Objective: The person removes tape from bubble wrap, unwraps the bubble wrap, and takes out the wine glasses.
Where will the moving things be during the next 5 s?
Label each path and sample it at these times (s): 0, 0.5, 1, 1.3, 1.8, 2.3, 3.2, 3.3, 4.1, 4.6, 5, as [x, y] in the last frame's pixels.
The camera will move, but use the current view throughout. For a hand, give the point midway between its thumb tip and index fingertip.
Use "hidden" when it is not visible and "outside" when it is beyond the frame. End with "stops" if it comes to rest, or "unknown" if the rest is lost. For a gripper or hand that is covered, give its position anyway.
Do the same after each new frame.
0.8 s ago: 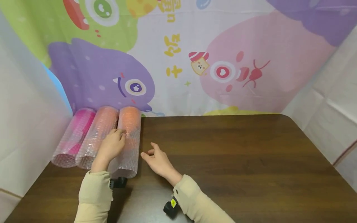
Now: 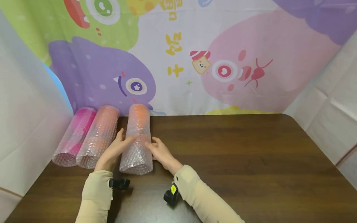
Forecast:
orange wine glass: [140, 123] [143, 124] [151, 125] [159, 127] [175, 131] [182, 133] [194, 147] [194, 147] [196, 149] stops
clear bubble wrap sheet: [138, 140] [142, 140] [151, 141] [159, 144] [174, 151] [180, 155] [193, 171] [193, 172] [197, 174] stops
left hand: [129, 130] [135, 131] [144, 133] [152, 136] [164, 138] [171, 140] [183, 153] [183, 154] [184, 156] [186, 140] [193, 136]
right hand: [149, 138] [153, 133] [160, 132] [167, 133] [179, 138] [187, 140] [199, 151] stops

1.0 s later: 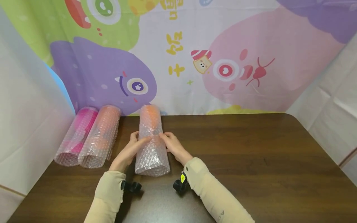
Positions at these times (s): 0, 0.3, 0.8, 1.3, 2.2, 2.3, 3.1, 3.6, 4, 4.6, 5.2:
orange wine glass: [152, 125] [161, 127] [176, 131] [183, 133] [195, 147] [196, 147] [198, 149] stops
clear bubble wrap sheet: [152, 141] [160, 144] [175, 151] [181, 155] [194, 171] [194, 172] [198, 174] stops
left hand: [145, 132] [153, 136] [165, 138] [172, 140] [184, 153] [184, 154] [185, 156] [188, 140] [195, 136] [192, 137] [190, 134]
right hand: [161, 132] [168, 133] [181, 138] [188, 140] [200, 151] [201, 152] [201, 152] [201, 152] [201, 153] [200, 150] [199, 150]

